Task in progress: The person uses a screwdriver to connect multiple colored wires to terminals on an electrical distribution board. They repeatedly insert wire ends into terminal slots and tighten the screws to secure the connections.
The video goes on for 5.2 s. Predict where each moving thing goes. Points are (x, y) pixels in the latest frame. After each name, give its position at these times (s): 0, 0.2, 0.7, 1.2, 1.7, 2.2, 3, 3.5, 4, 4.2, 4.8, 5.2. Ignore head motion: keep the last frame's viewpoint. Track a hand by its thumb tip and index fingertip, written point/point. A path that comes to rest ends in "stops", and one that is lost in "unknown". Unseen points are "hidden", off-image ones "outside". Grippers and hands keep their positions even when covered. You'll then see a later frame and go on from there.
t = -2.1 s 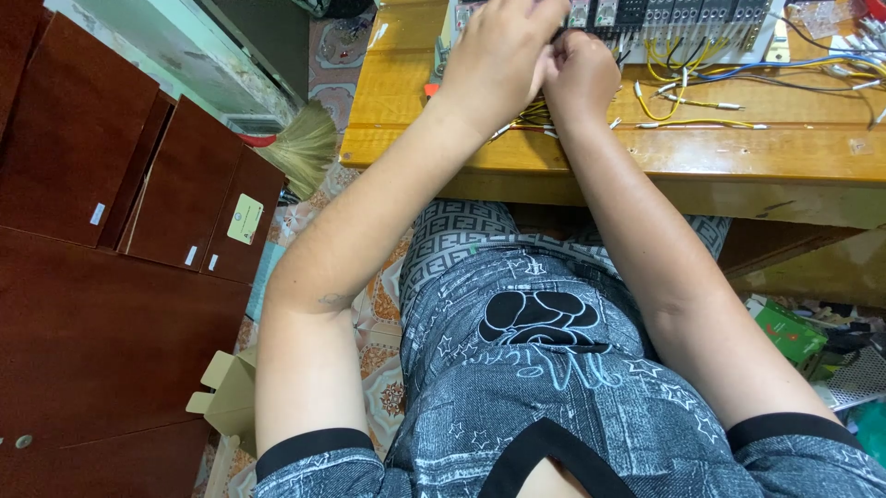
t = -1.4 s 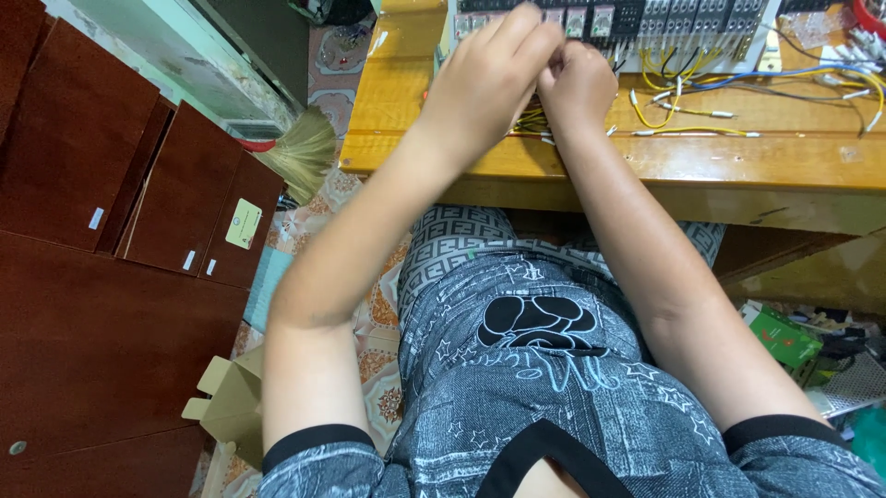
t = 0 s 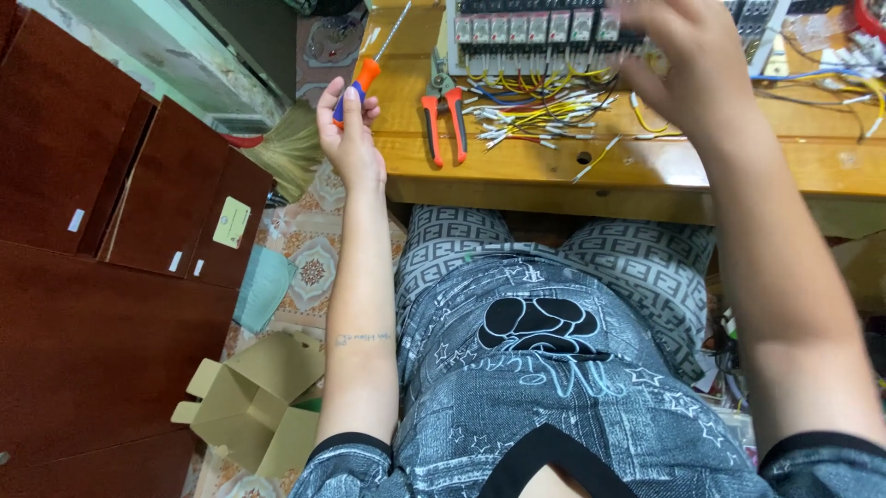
orange and blue screwdriver: (365, 76) (365, 77) (371, 81) (376, 78) (377, 78) (380, 78) (377, 95) (441, 132) (468, 187) (483, 188) (510, 182) (468, 131)
black wire with white ends: hidden hidden hidden hidden hidden hidden hidden hidden (533, 170) (544, 182) (551, 200) (589, 132)
short yellow wire with white ends: (597, 159) (597, 159) (574, 146) stops
left hand: (347, 92)/(339, 80) (346, 94)/(340, 82) (352, 96)/(344, 84) (355, 93)/(347, 83) (359, 95)/(350, 83) (359, 90)/(350, 83) (354, 101)/(334, 89) (436, 124)/(444, 106) (486, 146)/(490, 147) (508, 158)/(509, 153) (539, 184)/(538, 177) (478, 92)/(475, 51)

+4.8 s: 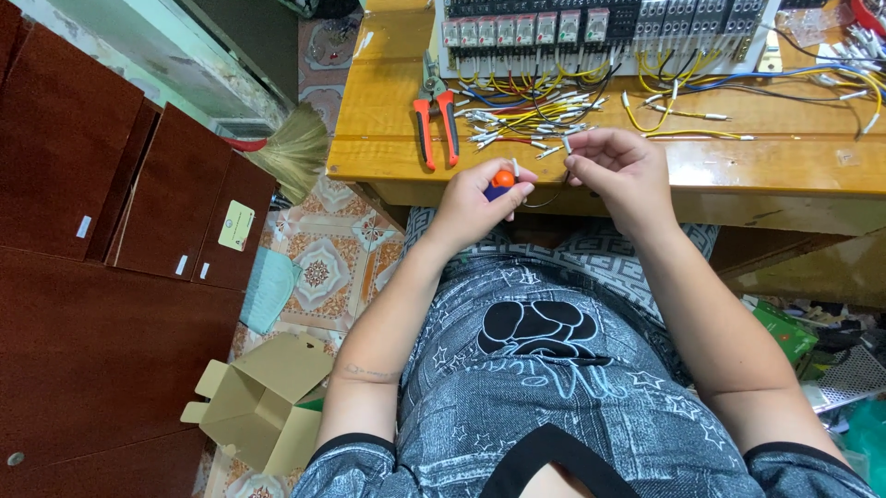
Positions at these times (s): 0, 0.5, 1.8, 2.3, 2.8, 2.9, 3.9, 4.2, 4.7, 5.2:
orange and blue screwdriver: (500, 185) (452, 137) (410, 84) (462, 122) (483, 143) (492, 140) (488, 131) (443, 88) (473, 53) (508, 62)
black wire with white ends: (541, 203) (580, 133) (578, 124) (548, 114) (532, 106) (534, 98) hidden hidden hidden hidden
left hand: (528, 187)/(527, 180) (460, 98)/(457, 57) (400, 40)/(399, 8) (503, 107)/(503, 106) (498, 90)/(500, 95) (507, 92)/(508, 93) (513, 81)/(505, 69) (451, 47)/(449, 21) (475, 68)/(468, 45) (507, 91)/(521, 75)
right hand: (566, 162)/(571, 138) (600, 73)/(601, 68) (589, 67)/(596, 65) (592, 69)/(604, 61) (571, 96)/(572, 92) (559, 86)/(560, 90) (531, 67)/(523, 71) (529, 64)/(521, 74) (525, 57)/(522, 73) (521, 66)/(521, 67)

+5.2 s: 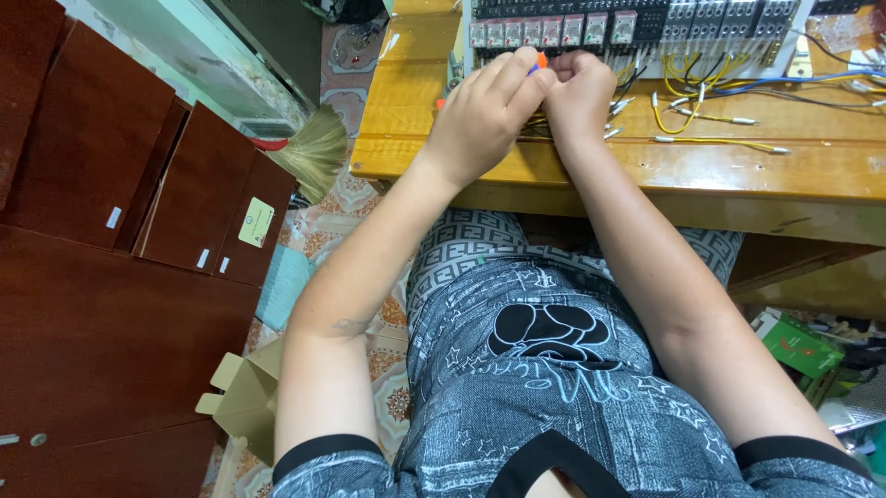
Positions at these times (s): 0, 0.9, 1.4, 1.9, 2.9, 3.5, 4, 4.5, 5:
left hand: (534, 93)/(548, 78) (547, 74)/(554, 48) (548, 77)/(559, 12) (544, 82)/(547, 30) (550, 50)/(543, 12) (553, 61)/(548, 25) (555, 67)/(555, 27) (553, 64)/(540, 38) (530, 72)/(553, 37)
right hand: (546, 71)/(546, 72) (551, 70)/(550, 79) (554, 70)/(553, 66) (548, 79)/(546, 75) (562, 79)/(553, 75) (550, 62)/(547, 78) (561, 68)/(550, 75) (548, 62)/(547, 64) (547, 66)/(544, 63)

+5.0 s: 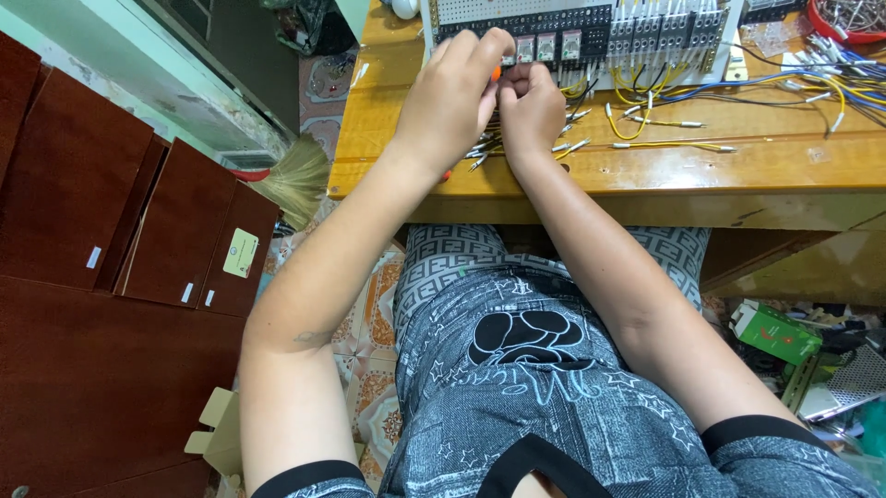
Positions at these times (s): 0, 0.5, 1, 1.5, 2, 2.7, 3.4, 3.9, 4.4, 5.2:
orange and blue screwdriver: (496, 73) hidden hidden hidden hidden (527, 91) (582, 64) (584, 58) (586, 54) hidden
black wire with white ends: hidden hidden (529, 100) (551, 94) (560, 117) (563, 118) hidden hidden hidden hidden
left hand: (489, 89)/(506, 56) (498, 85)/(510, 62) (493, 80)/(491, 71) (488, 81)/(488, 75) (489, 83)/(489, 77) (529, 90)/(525, 83) (581, 73)/(584, 55) (576, 80)/(591, 67) (594, 60)/(592, 0) (603, 58)/(609, 15)
right hand: (508, 83)/(506, 80) (510, 86)/(510, 83) (558, 103)/(544, 93) (617, 102)/(626, 102) (591, 55)/(613, 41) (587, 72)/(586, 69) (584, 75)/(584, 73) (586, 78)/(592, 82) (589, 70)/(607, 69) (599, 60)/(618, 63)

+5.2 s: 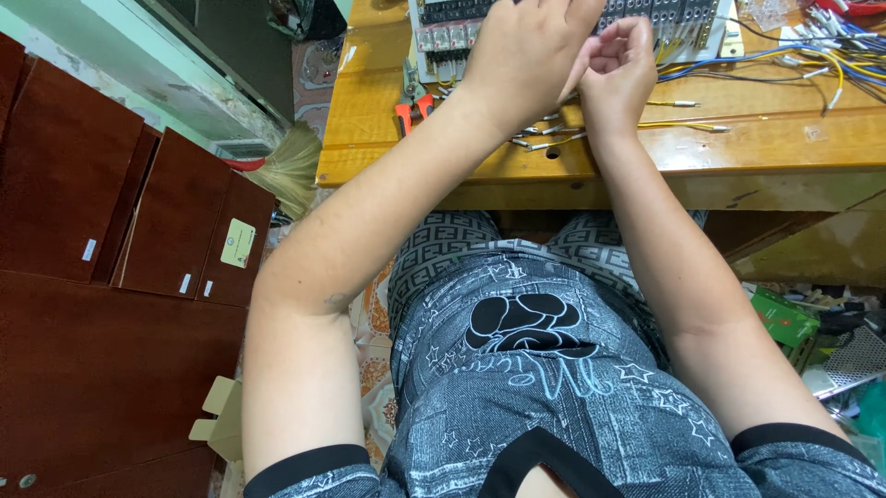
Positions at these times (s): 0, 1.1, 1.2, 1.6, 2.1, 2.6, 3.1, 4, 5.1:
orange and blue screwdriver: hidden outside outside (540, 47) (548, 77) (549, 75) (543, 76) (544, 77) hidden
left hand: (589, 39)/outside outside (500, 12)/outside (556, 86)/(552, 96) (555, 80)/(556, 93) (553, 79)/(548, 92) (561, 68)/(561, 85) (562, 67)/(559, 86) (562, 79)/(550, 48)
right hand: (587, 41)/(605, 44) (568, 52)/(601, 42) (569, 50)/(602, 40) (569, 51)/(600, 39) (569, 54)/(589, 45) (566, 55)/(586, 35) (573, 60)/(590, 31) (572, 55)/(588, 47) (573, 68)/(585, 51)

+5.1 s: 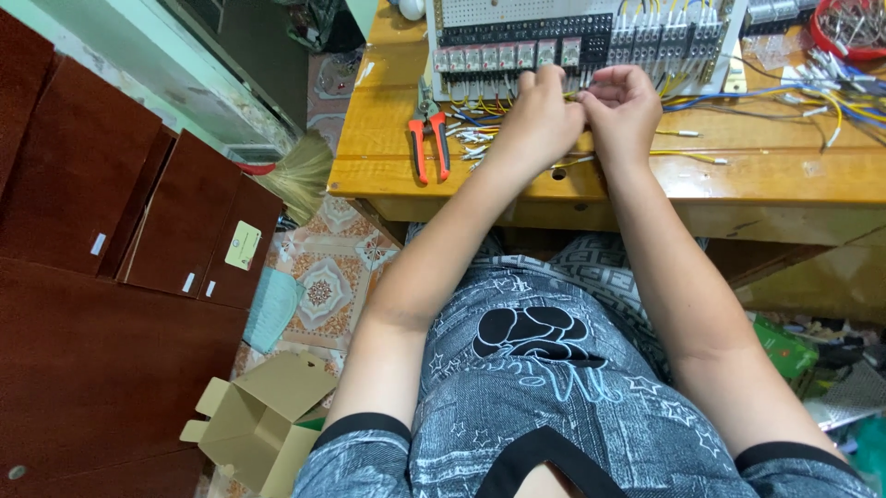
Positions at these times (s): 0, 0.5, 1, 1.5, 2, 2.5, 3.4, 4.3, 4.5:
orange and blue screwdriver: hidden (539, 39) (568, 40) hidden hidden hidden hidden hidden hidden
left hand: (573, 102)/(563, 72) (552, 30)/(540, 2) (585, 50)/(588, 1) (606, 87)/(634, 33) (615, 75)/(620, 18) (605, 51)/(615, 12) (613, 60)/(629, 38) (601, 73)/(618, 48) (618, 66)/(612, 27)
right hand: (584, 92)/(597, 76) (585, 88)/(625, 68) (589, 84)/(622, 60) (604, 69)/(620, 61) (605, 77)/(623, 61) (605, 65)/(624, 60) (594, 77)/(623, 61) (601, 59)/(620, 62) (616, 55)/(614, 66)

